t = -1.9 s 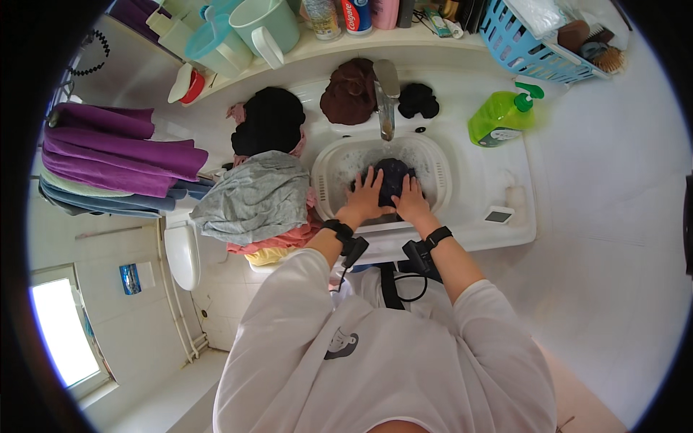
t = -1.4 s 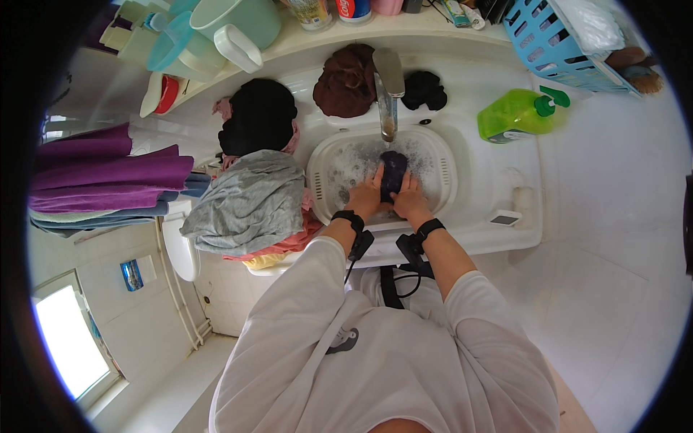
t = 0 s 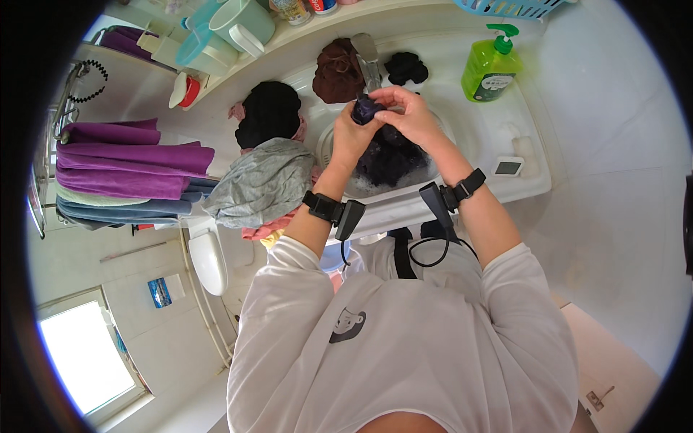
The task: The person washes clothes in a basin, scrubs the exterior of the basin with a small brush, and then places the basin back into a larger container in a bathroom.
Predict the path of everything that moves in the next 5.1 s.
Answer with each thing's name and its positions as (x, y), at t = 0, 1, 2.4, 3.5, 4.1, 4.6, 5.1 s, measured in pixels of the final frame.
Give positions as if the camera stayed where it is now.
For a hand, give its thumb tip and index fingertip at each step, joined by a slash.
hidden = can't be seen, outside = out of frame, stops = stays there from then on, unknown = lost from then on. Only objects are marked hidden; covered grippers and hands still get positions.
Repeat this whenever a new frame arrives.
dark purple garment: (383, 146) (392, 151) (366, 128) (389, 136) (400, 147) (399, 153) (384, 156)
left hand: (385, 115)/(369, 109) (398, 170)/(394, 146) (314, 122)/(312, 124) (339, 140)/(338, 140) (388, 166)/(380, 151) (402, 155)/(392, 147) (368, 154)/(352, 144)
right hand: (377, 118)/(373, 98) (401, 179)/(417, 154) (408, 128)/(417, 117) (422, 148)/(417, 148) (419, 155)/(411, 165) (407, 143)/(404, 150) (404, 152)/(401, 158)

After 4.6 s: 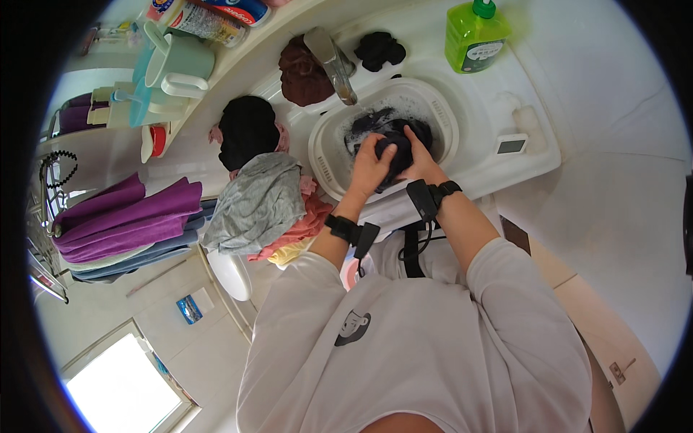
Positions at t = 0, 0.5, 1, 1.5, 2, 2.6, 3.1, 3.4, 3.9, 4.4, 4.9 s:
dark purple garment: (392, 144) (378, 145) (387, 137) (345, 151) (379, 139) (383, 145) (385, 149) (386, 148) (380, 142) (379, 150) (227, 145)
left hand: (395, 147)/(383, 138) (360, 147)/(343, 138) (373, 174)/(361, 141) (369, 163)/(360, 142) (359, 136)/(344, 126) (389, 176)/(371, 131) (371, 160)/(374, 132) (387, 166)/(376, 136) (386, 155)/(364, 128) (382, 155)/(360, 132) (233, 143)/(204, 145)
right hand: (399, 133)/(398, 137) (399, 138)/(398, 143) (397, 136)/(404, 141) (351, 161)/(360, 145) (402, 131)/(415, 117) (396, 169)/(394, 136) (397, 162)/(397, 134) (401, 132)/(412, 129) (401, 119)/(381, 126) (401, 123)/(381, 130) (405, 141)/(403, 142)

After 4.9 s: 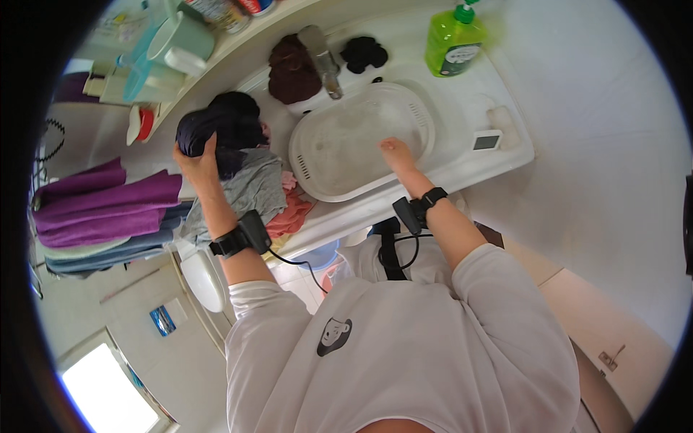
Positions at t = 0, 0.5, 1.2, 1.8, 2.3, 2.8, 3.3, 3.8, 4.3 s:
dark purple garment: (211, 136) (237, 130) (225, 136) stops
white plastic basin: (361, 141) (361, 141) (361, 141) (362, 143) (375, 163) (389, 156) (380, 144) (315, 143) (245, 160)
left hand: (217, 134)/(188, 136) (235, 140)/(206, 120) (345, 174)/(343, 157) (358, 187)/(360, 180) (360, 155)/(355, 151) (367, 143)/(361, 145) (327, 159)/(322, 163) (255, 204)/(266, 213) (238, 239)/(245, 228)
right hand: (383, 142)/(381, 144) (390, 144)/(386, 145) (390, 133)/(388, 134) (403, 126)/(400, 123) (390, 130)/(392, 122) (393, 127)/(399, 122) (433, 95)/(433, 85) (413, 139)/(412, 138) (374, 153)/(374, 149)

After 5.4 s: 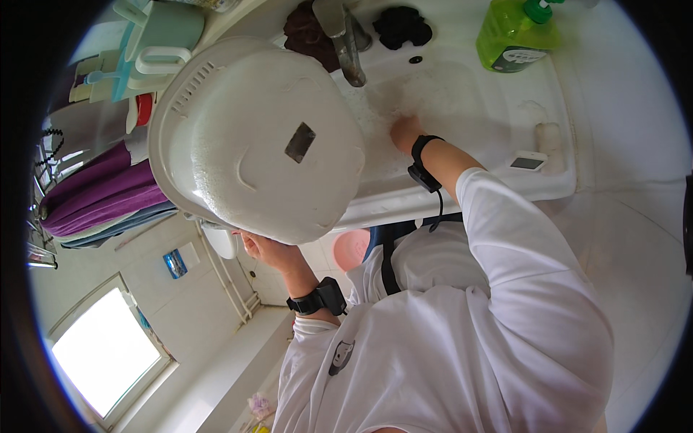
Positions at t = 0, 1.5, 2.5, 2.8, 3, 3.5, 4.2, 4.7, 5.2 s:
white plastic basin: (260, 141) (297, 140) (381, 170) (329, 124) (304, 139) (282, 155) (351, 144) (361, 141) (355, 137)
left hand: (243, 225)/(256, 216) (255, 220)/(268, 225) (314, 177)/(307, 185) (270, 185)/(282, 195) (256, 201)/(275, 205) (265, 214)/(276, 202) (354, 178)/(361, 168) (364, 163)/(373, 155) (371, 162)/(382, 158)
right hand: (402, 139)/(401, 135) (532, 99)/(529, 93) (446, 120)/(451, 70) (472, 96)/(481, 74) (507, 99)/(511, 89) (537, 97)/(536, 93) (435, 117)/(429, 112) (396, 132)/(389, 120) (376, 144)/(370, 118)

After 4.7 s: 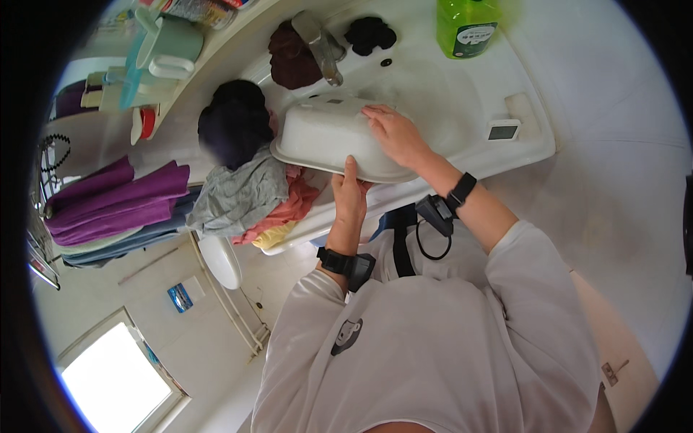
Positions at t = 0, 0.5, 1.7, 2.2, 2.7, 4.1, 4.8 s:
small white scrubbing wad: hidden hidden (399, 101) (400, 105) (390, 112) (346, 120) (343, 138)
left hand: (351, 156)/(360, 151) (358, 156)/(368, 153) (357, 158)/(370, 159) (358, 157)/(370, 156) (356, 157)/(367, 154) (358, 157)/(373, 155) (331, 162)/(356, 149)
right hand: (376, 124)/(369, 116) (359, 135)/(351, 112) (403, 98)/(397, 88) (406, 106)/(395, 103) (412, 138)/(399, 119) (371, 150)/(351, 122) (370, 178)/(347, 154)

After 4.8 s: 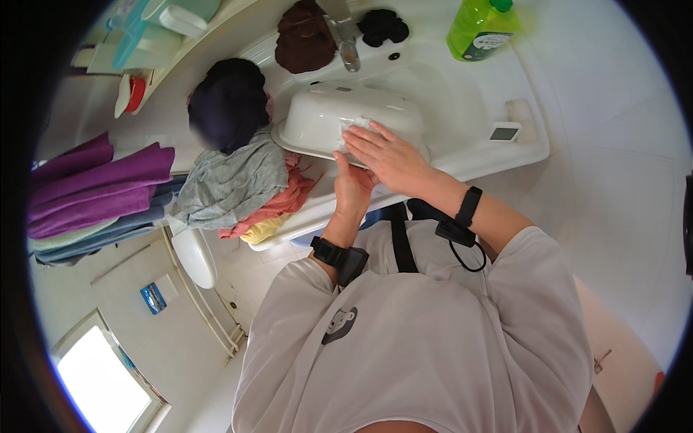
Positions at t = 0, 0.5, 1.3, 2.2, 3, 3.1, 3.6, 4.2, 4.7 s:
white plastic basin: (346, 121) (358, 125) (354, 127) (352, 126) (357, 132) (359, 138) (348, 146) (340, 150) (324, 140)
small white scrubbing wad: (351, 128) (424, 126) (416, 154) (374, 158) (424, 150) (429, 151) (447, 123) (400, 143) (402, 143)
left hand: (334, 153)/(357, 141) (345, 149)/(359, 142) (339, 145)/(352, 136) (325, 153)/(354, 140) (320, 157)/(332, 145) (316, 159)/(329, 149) (317, 172)/(327, 162) (320, 179)/(323, 165) (319, 180)/(322, 167)
right hand: (375, 170)/(354, 144) (418, 127)/(414, 129) (419, 186)/(411, 160) (395, 193)/(375, 174) (430, 157)/(427, 145) (433, 156)/(428, 145) (448, 132)/(441, 123) (412, 143)/(407, 131) (409, 142)/(404, 137)

